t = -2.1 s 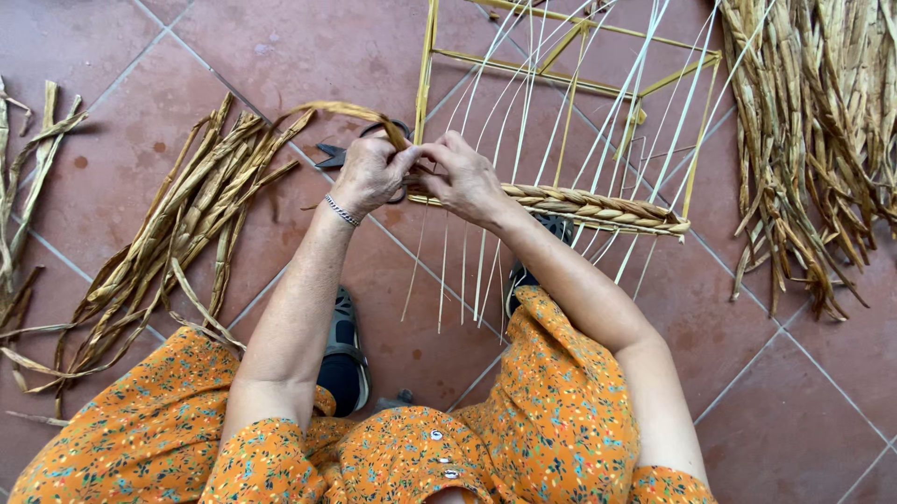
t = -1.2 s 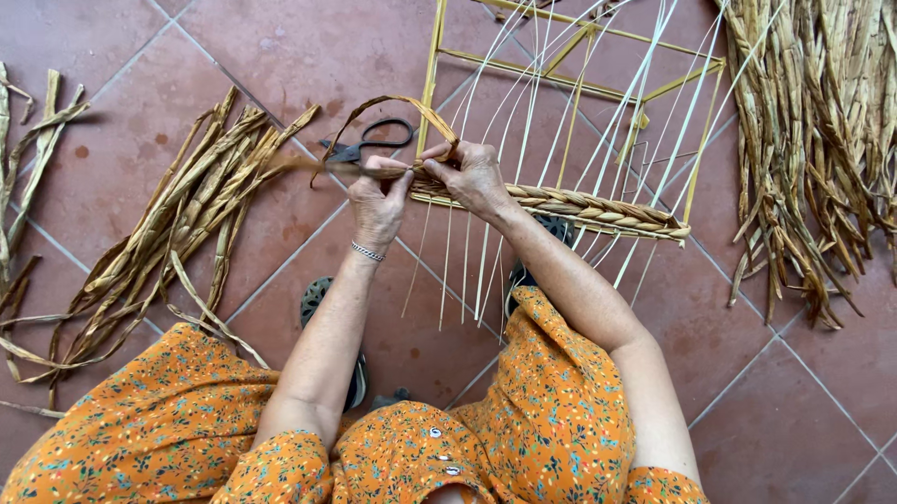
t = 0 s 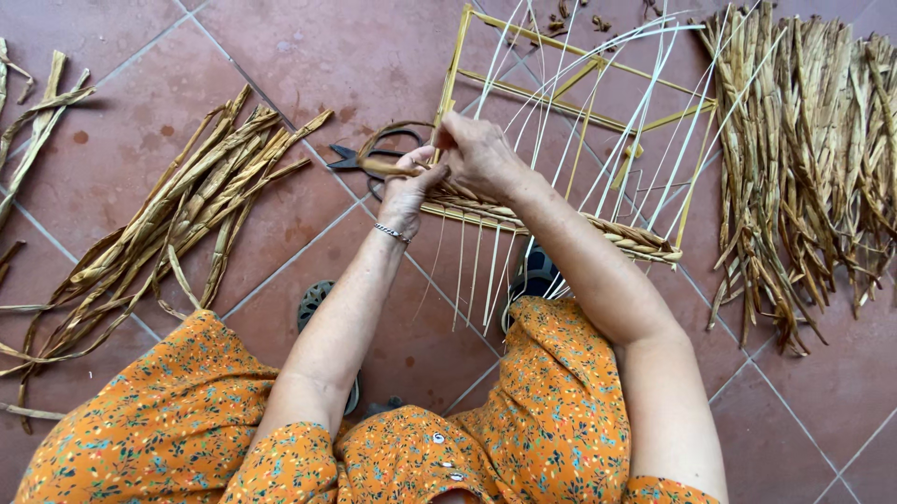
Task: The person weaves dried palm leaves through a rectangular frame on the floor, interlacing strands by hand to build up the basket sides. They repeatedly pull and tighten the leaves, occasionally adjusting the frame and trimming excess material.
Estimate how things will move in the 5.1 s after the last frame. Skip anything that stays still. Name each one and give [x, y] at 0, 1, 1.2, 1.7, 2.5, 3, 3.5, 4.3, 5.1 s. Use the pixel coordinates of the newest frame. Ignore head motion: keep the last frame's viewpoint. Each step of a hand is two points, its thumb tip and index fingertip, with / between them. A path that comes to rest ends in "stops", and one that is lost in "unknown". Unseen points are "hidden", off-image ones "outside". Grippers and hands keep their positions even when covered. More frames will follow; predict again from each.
dried palm leaf strand: [421, 129] [498, 112] [484, 154] [474, 218] [470, 239] [470, 235] [462, 236] [495, 206] [495, 206]
long dried palm leaf strand: hidden hidden hidden hidden hidden hidden hidden [244, 186] [484, 146]
left hand: [449, 158]/[443, 140] [434, 146]/[431, 131] [421, 152]/[421, 152] [412, 171]/[402, 170] [430, 168]/[437, 159] [434, 179]/[431, 172] [422, 179]/[428, 173] [340, 136]/[339, 126] [471, 154]/[468, 121]
right hand: [448, 145]/[444, 135] [436, 147]/[442, 136] [461, 156]/[460, 153] [457, 220]/[457, 212] [445, 181]/[441, 171] [501, 156]/[534, 172] [457, 176]/[476, 174] [641, 225]/[654, 225] [517, 166]/[513, 135]

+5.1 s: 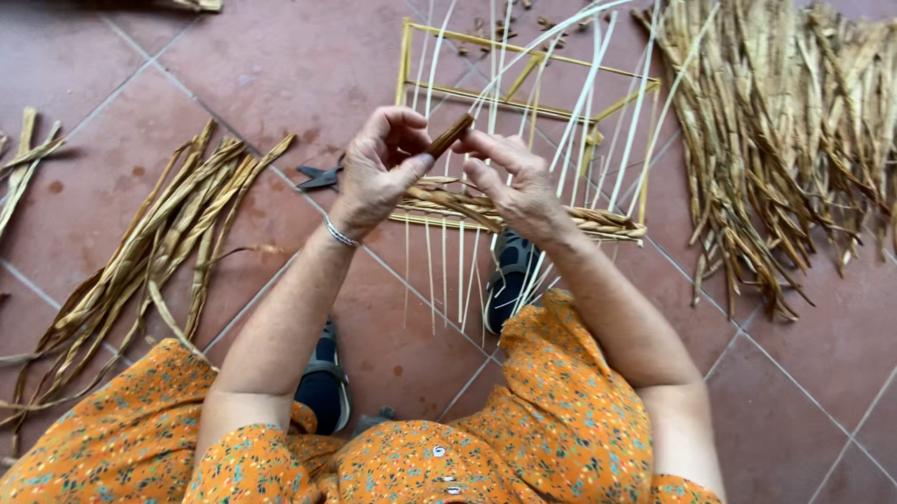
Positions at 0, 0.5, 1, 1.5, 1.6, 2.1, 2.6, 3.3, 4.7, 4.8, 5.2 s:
dried palm leaf strand: [455, 204] [455, 204] [455, 204] [439, 231] [433, 230] [451, 200] [427, 131] [434, 194] hidden hidden hidden
long dried palm leaf strand: [437, 147] [642, 182] [674, 245] [546, 236] [545, 236] [545, 234] [544, 233] [549, 237] [585, 166] [579, 146] [587, 186]
left hand: [428, 157]/[420, 125] [395, 149]/[395, 140] [394, 171]/[394, 160] [387, 197]/[386, 192] [388, 194]/[386, 193] [395, 169]/[407, 139] [400, 174]/[402, 159] [421, 190]/[418, 178] [426, 206]/[443, 185] [433, 210]/[446, 191] [440, 170]/[436, 174]
right hand: [471, 162]/[462, 133] [865, 137]/[848, 127] [536, 143]/[537, 140] [413, 188]/[427, 190] [411, 190]/[427, 191] [415, 209]/[422, 187] [424, 190]/[428, 145] [439, 185]/[463, 183] [479, 149]/[489, 162] [478, 158]/[481, 163] [532, 193]/[557, 190]

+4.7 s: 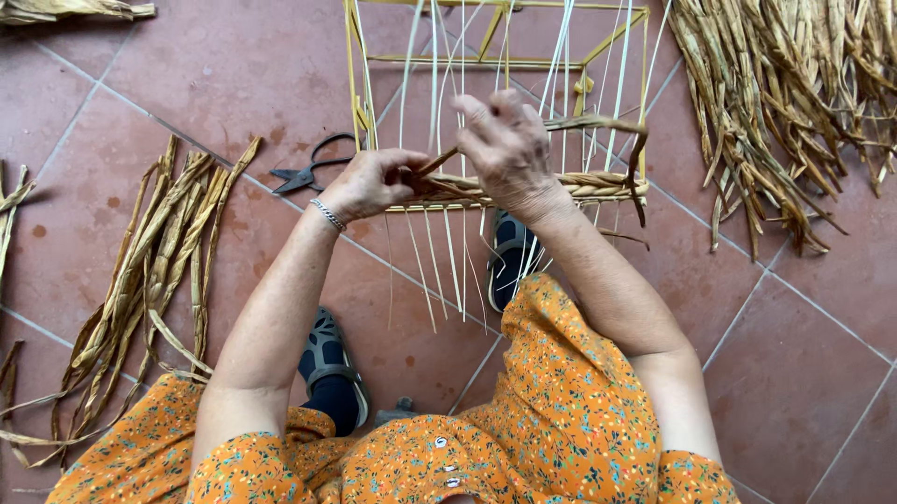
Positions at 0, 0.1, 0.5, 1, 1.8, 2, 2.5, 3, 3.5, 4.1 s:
long dried palm leaf strand: [575, 123] [566, 101] [582, 142] [555, 165] [562, 180] [571, 181] [583, 144] [559, 174] [535, 186] [528, 223]
left hand: [413, 190]/[427, 165] [420, 194]/[432, 171] [422, 150]/[419, 153] [413, 179]/[405, 173] [428, 158]/[428, 155] [413, 172]/[426, 160] [451, 194]/[430, 182] [432, 182]/[429, 173] [433, 148]/[437, 137] [434, 161]/[429, 154]
right hand: [457, 123]/[470, 134] [458, 132]/[461, 137] [524, 159]/[551, 151] [434, 170]/[469, 163] [464, 208]/[476, 194] [475, 193]/[473, 170] [482, 167]/[490, 163] [451, 171]/[479, 158] [527, 188]/[535, 187] [581, 170]/[592, 143]

